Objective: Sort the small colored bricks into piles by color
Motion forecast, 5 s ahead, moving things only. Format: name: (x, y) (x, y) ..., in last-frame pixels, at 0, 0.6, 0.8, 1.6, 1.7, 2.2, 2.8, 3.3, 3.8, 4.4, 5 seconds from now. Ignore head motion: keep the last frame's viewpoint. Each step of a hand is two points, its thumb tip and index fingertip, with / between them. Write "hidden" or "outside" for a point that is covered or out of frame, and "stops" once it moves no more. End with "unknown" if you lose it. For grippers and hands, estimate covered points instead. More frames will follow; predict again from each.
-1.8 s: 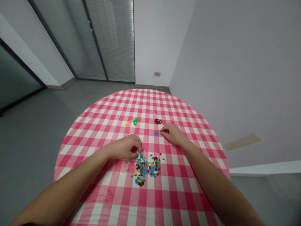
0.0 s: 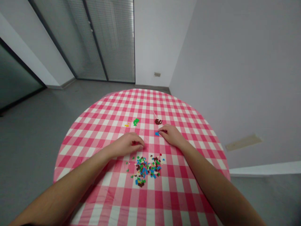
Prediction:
small blue brick: hidden (144, 142) (146, 143) (148, 142) (154, 136) (164, 134) (160, 134) hidden hidden hidden hidden
small cream brick: hidden hidden hidden hidden hidden hidden hidden hidden hidden (140, 157) (135, 150)
small brown brick: hidden hidden hidden hidden hidden hidden hidden hidden hidden (156, 157) (140, 145)
left hand: (142, 146)/(145, 149) (143, 143)/(144, 143) (145, 143)/(145, 143) (144, 143)/(147, 144) (144, 143)/(146, 144) (143, 149)/(146, 151) (140, 149)/(144, 151) (137, 158)/(142, 159) (139, 159)/(143, 162) (140, 160)/(141, 161) (133, 152)/(134, 153)
right hand: (160, 131)/(157, 132) (153, 136)/(150, 137) (147, 143)/(146, 143) (152, 142)/(149, 141) (157, 138)/(154, 137) (165, 135)/(164, 135) (162, 134)/(160, 134) (161, 137)/(159, 137) (165, 152)/(159, 154) (158, 156)/(156, 157) (143, 147)/(139, 148)

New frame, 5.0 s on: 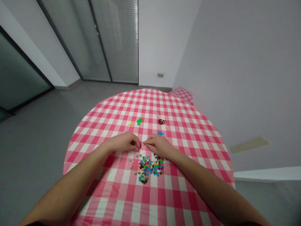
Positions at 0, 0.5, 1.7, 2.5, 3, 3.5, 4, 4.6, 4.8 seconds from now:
small cream brick: (139, 148) (143, 143) (135, 135) stops
small brown brick: (144, 143) (146, 142) (155, 139) (169, 125) (167, 125) (164, 123) hidden hidden hidden
small brown brick: hidden hidden hidden hidden hidden hidden (157, 156) (156, 150) (164, 130)
left hand: (137, 150)/(138, 151) (142, 144)/(143, 147) (133, 136)/(131, 137) (134, 137)/(134, 138) (135, 136)/(134, 137) (139, 150)/(141, 152) (140, 162)/(146, 158) stops
right hand: (146, 145)/(143, 146) (151, 143)/(144, 143) (158, 140)/(154, 141) (172, 126)/(170, 122) (170, 126)/(167, 124) (167, 128)/(164, 127) (162, 156)/(156, 157) (161, 150)/(157, 150) (167, 132)/(164, 132)

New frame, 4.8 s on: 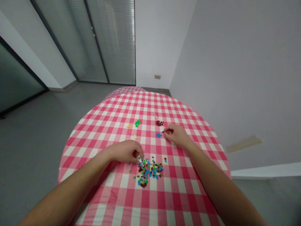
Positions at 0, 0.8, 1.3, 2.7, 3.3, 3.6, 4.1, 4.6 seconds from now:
small green brick: hidden hidden (141, 160) (148, 143) (148, 140) stops
left hand: (138, 164)/(142, 161) (139, 166)/(144, 161) (138, 164)/(143, 161) (148, 142)/(148, 146) (147, 141)/(146, 144) stops
right hand: (165, 134)/(162, 133) (166, 131)/(161, 128) (166, 130)/(161, 128) (149, 144)/(149, 142) (150, 142)/(146, 141) stops

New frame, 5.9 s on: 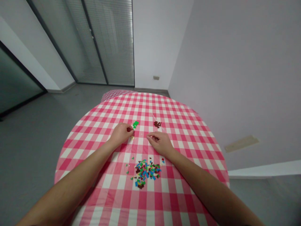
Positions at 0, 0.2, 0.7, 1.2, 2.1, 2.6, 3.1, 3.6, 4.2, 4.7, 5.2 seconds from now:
small brown brick: (150, 158) (150, 158) (150, 158) (150, 158) (150, 158) (150, 158) (150, 158) (161, 127) (160, 128) (159, 127) hidden
left hand: (133, 131)/(133, 134) (130, 131)/(134, 133) (134, 130)/(134, 132) (133, 129)/(133, 134) (131, 131)/(133, 134) (132, 131)/(134, 129) (130, 134)/(133, 136) (131, 135)/(134, 138) (132, 137)/(136, 141) (133, 139)/(137, 143) (131, 137)/(135, 141)
right hand: (148, 137)/(146, 138) (148, 137)/(146, 138) (148, 138)/(146, 139) (148, 137)/(146, 138) (149, 137)/(147, 138) (147, 141)/(145, 143) (152, 160)/(148, 161) (161, 129)/(159, 129) (162, 129)/(160, 131) (162, 128)/(159, 128) (154, 158)/(149, 159)

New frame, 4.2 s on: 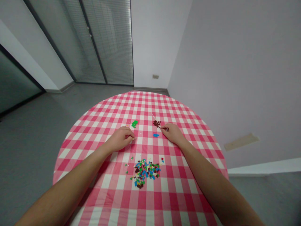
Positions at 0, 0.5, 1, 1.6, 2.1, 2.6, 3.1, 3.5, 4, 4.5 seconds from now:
small cream brick: hidden hidden (150, 157) (145, 143) (143, 142) (141, 142) (128, 138) (129, 139) stops
small blue brick: hidden hidden hidden hidden hidden hidden (143, 160) (144, 160) (145, 159) (161, 131)
left hand: (131, 137)/(135, 140) (132, 139)/(136, 142) (130, 137)/(134, 140) (130, 135)/(135, 138) (141, 141)/(143, 143) (139, 140)/(141, 141) (126, 139)/(127, 141) (128, 140)/(127, 140) stops
right hand: (162, 129)/(160, 130) (161, 127)/(158, 127) (153, 158)/(148, 159) (146, 144)/(143, 145) (144, 142)/(142, 145) (144, 143)/(139, 142) (146, 161)/(141, 160) (146, 160)/(144, 161) (147, 159)/(145, 161) (163, 133)/(159, 133)

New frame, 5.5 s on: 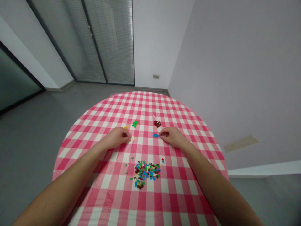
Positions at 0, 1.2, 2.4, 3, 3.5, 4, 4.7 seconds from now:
small blue brick: (163, 162) (159, 155) (160, 137) (160, 137) (160, 137) hidden hidden
small green brick: hidden hidden hidden (141, 162) (142, 161) (141, 158) (143, 147)
small pale brick: hidden hidden hidden hidden (156, 164) (151, 148) (149, 139)
left hand: (130, 139)/(130, 140) (135, 154)/(134, 155) (134, 158)/(135, 161) (138, 163)/(140, 166) (140, 162)/(142, 164) (140, 160)/(140, 163) (142, 147)/(143, 149)
right hand: (162, 137)/(159, 136) (161, 155)/(157, 156) (162, 139)/(161, 139) (162, 162)/(157, 162) (159, 167)/(157, 165) (153, 149)/(151, 152) (150, 139)/(149, 142)

